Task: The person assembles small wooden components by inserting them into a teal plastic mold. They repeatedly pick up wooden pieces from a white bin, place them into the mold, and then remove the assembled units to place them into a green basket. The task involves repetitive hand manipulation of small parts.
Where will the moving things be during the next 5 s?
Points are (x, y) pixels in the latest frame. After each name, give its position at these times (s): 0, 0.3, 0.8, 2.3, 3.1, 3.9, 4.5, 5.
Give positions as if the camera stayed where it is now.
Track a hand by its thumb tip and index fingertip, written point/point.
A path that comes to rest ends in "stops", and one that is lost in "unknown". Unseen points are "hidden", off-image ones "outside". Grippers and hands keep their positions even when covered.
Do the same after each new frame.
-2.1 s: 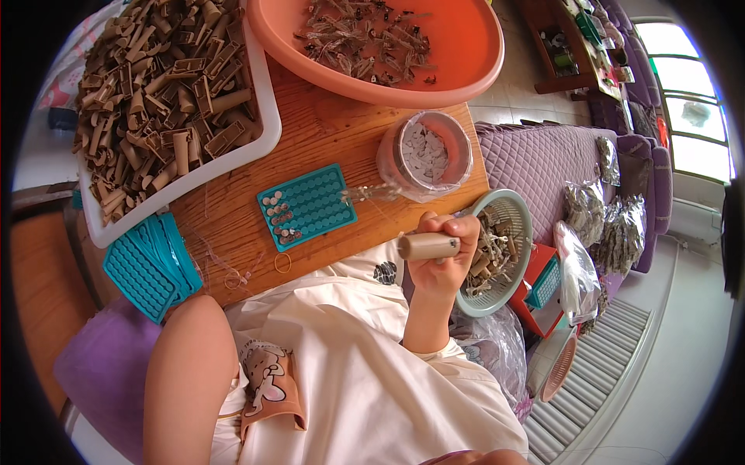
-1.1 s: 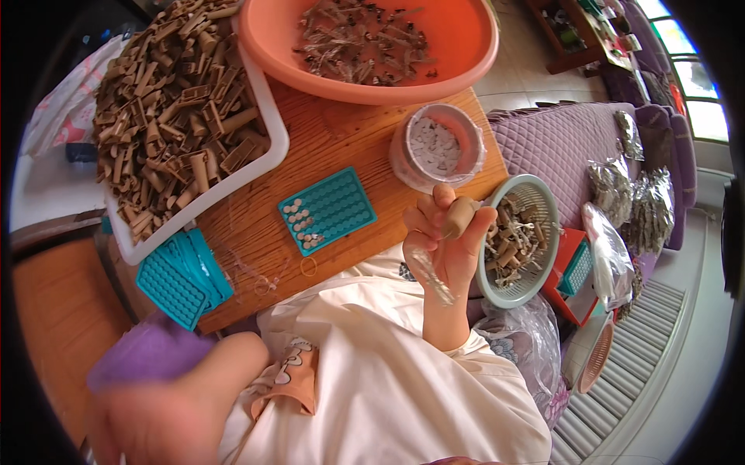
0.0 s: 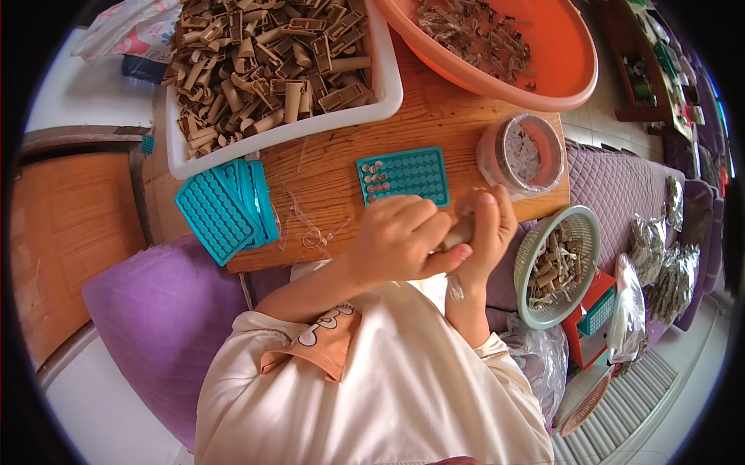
assembled brown cork-shaped light: (459, 231) (581, 251) hidden hidden hidden hidden hidden hidden
brown plastic casing half: hidden hidden hidden (323, 66) (297, 67) (328, 179) (385, 221) (385, 226)
LED wire bundle with circuit board: hidden hidden hidden outside (399, 164) (403, 172) (406, 216) (405, 226)
left hand: (471, 252)/(432, 236) (458, 246)/(435, 226) (328, 56)/(303, 52) (343, 66)/(324, 41) (311, 61)/(304, 46) (339, 178)/(337, 148) (399, 224)/(398, 203) (403, 231)/(392, 210)
right hand: (479, 194)/(472, 213) (599, 236)/(589, 242) (556, 102)/(553, 82) outside (506, 99)/(501, 88) (397, 213)/(388, 206) (415, 216)/(413, 205) (412, 231)/(416, 215)

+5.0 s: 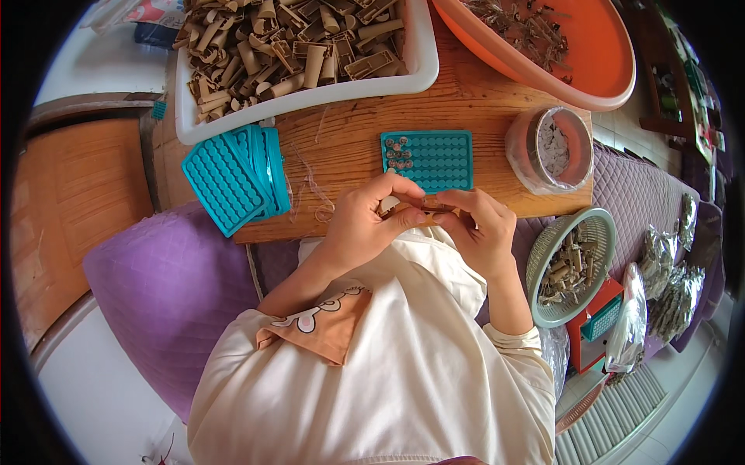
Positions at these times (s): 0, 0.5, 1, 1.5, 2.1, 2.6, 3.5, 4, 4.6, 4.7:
brown plastic casing half: (407, 207) (404, 194) (402, 192) (397, 184) (399, 204) (372, 189) (372, 194) (386, 198) (370, 195) (374, 196)
LED wire bundle with circuit board: (428, 209) (421, 204) (404, 196) (395, 182) hidden hidden hidden hidden hidden hidden
silver button battery: hidden hidden hidden hidden hidden hidden (407, 159) (390, 187) hidden hidden
left hand: (426, 214)/(416, 191) (415, 208)/(411, 167) (407, 209)/(409, 167) (387, 180)/(399, 157) (405, 210)/(410, 189) (370, 182)/(376, 165) (373, 186)/(381, 174) (389, 195)/(395, 176) (371, 186)/(381, 174) (377, 187)/(385, 174)
right hand: (436, 215)/(442, 199) (423, 209)/(437, 199) (415, 217)/(416, 200) (416, 209)/(427, 182) (397, 212)/(406, 187) (418, 142)/(408, 132) (413, 157)/(412, 140) (400, 188)/(399, 183) (417, 168)/(414, 158) (418, 172)/(413, 164)

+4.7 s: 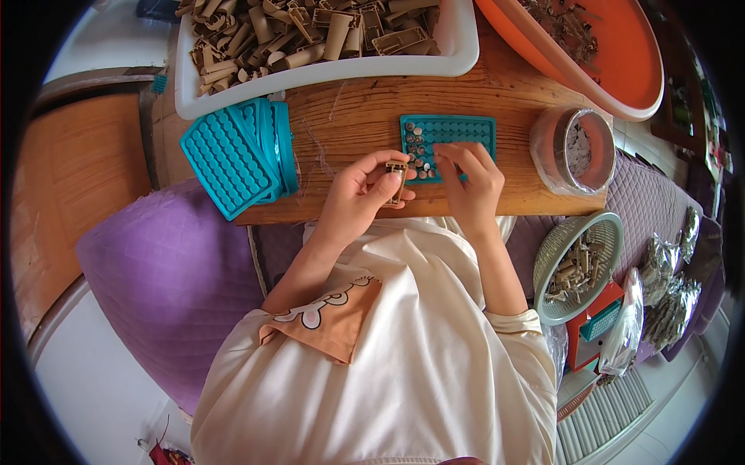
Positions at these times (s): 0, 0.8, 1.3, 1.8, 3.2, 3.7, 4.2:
brown plastic casing half: (393, 183) (412, 187) (405, 204) (388, 188) (425, 133) (444, 119) (456, 131)
brown plastic casing cover: hidden hidden hidden hidden (484, 63) (465, 123) (462, 139)
silver button battery: (435, 152) (417, 191) hidden hidden hidden hidden hidden
left hand: (398, 173)/(406, 159) (410, 196)/(417, 181) (415, 213)/(419, 198) (389, 174)/(405, 167) (410, 121)/(428, 97) (446, 130)/(442, 93) (473, 148)/(468, 115)
right hand: (440, 160)/(436, 150) (418, 198)/(428, 193) (410, 208)/(420, 187) (391, 53)/(392, 29) (488, 85)/(499, 66) (459, 147)/(467, 120) (443, 156)/(454, 138)

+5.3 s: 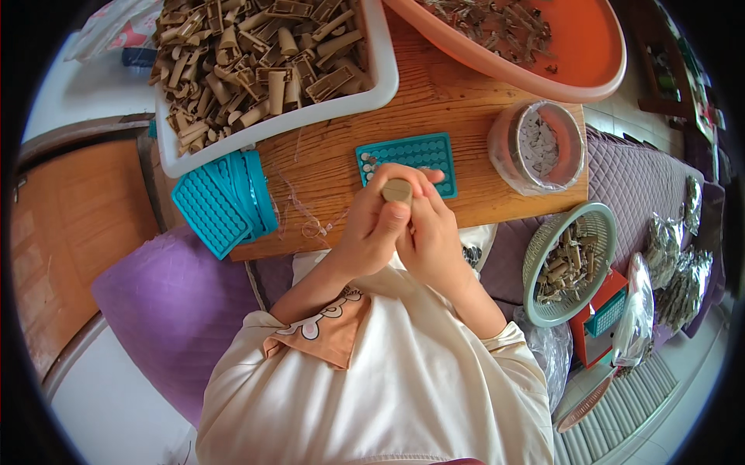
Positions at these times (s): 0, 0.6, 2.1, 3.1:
brown plastic casing half: (397, 188) (398, 193) (422, 211) (430, 219)
brown plastic casing cover: (398, 194) (403, 196) (426, 211) (434, 219)
left hand: (402, 208)/(420, 189) (385, 193)/(422, 189) (406, 186)/(438, 187) (425, 199)/(448, 194)
right hand: (382, 219)/(398, 189) (526, 138)/(531, 128) (459, 188)/(454, 176) (450, 214)/(452, 208)

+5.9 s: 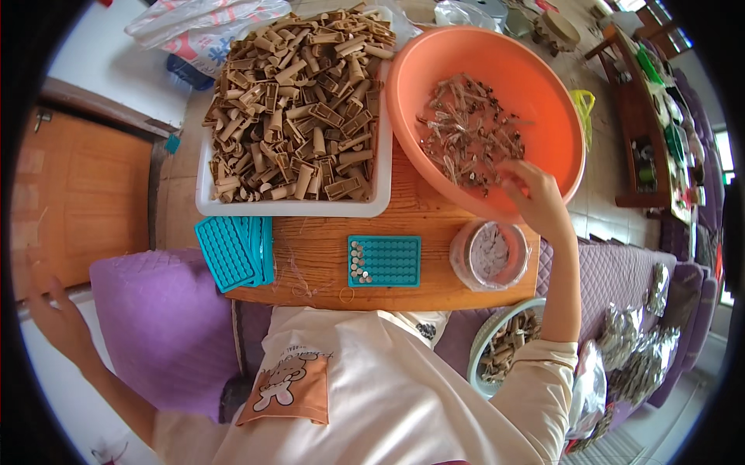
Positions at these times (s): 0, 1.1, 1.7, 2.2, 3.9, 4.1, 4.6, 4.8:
LED wire bundle with circuit board: hidden (484, 93) (547, 126) (434, 209) (364, 289) (367, 291) (349, 274) (351, 272)
left hand: (52, 277)/(31, 261) (130, 324)/(116, 321) (130, 324)/(119, 321) (131, 314)/(125, 312) (366, 307)/(362, 268) (365, 312)/(362, 273) (344, 290)/(357, 255) (344, 282)/(362, 249)
right hand: (508, 183)/(503, 168) (489, 93)/(486, 81) (545, 135)/(545, 120) (434, 217)/(435, 215) (367, 295)/(372, 291) (367, 299)/(375, 296) (362, 300)/(348, 282) (362, 292)/(355, 277)

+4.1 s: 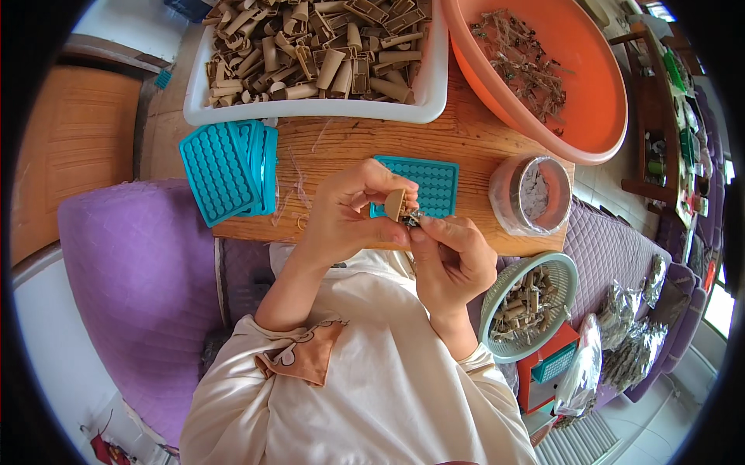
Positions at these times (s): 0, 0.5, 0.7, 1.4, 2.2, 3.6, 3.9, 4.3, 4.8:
brown plastic casing half: (396, 206) (386, 189) (390, 187) (388, 180) (387, 178) (360, 211) (379, 214) (359, 218) (363, 220)
LED wire bundle with circuit board: (413, 217) (389, 193) (393, 190) (388, 175) (387, 176) hidden hidden hidden hidden
silver button battery: hidden hidden hidden hidden hidden (401, 203) (386, 212) hidden hidden
left hand: (409, 247)/(409, 192) (387, 213)/(400, 169) (389, 200)/(407, 162) (392, 175)/(400, 160) (368, 164)/(394, 164) (360, 207)/(368, 188) (383, 221)/(390, 201) (360, 209)/(373, 201) (366, 219)/(375, 203)
right hand: (410, 228)/(425, 224) (397, 231)/(390, 202) (400, 221)/(401, 195) (410, 204)/(417, 179) (403, 207)/(409, 176) (401, 207)/(404, 202) (387, 215)/(390, 210) (402, 203)/(405, 180) (388, 219)/(397, 206)

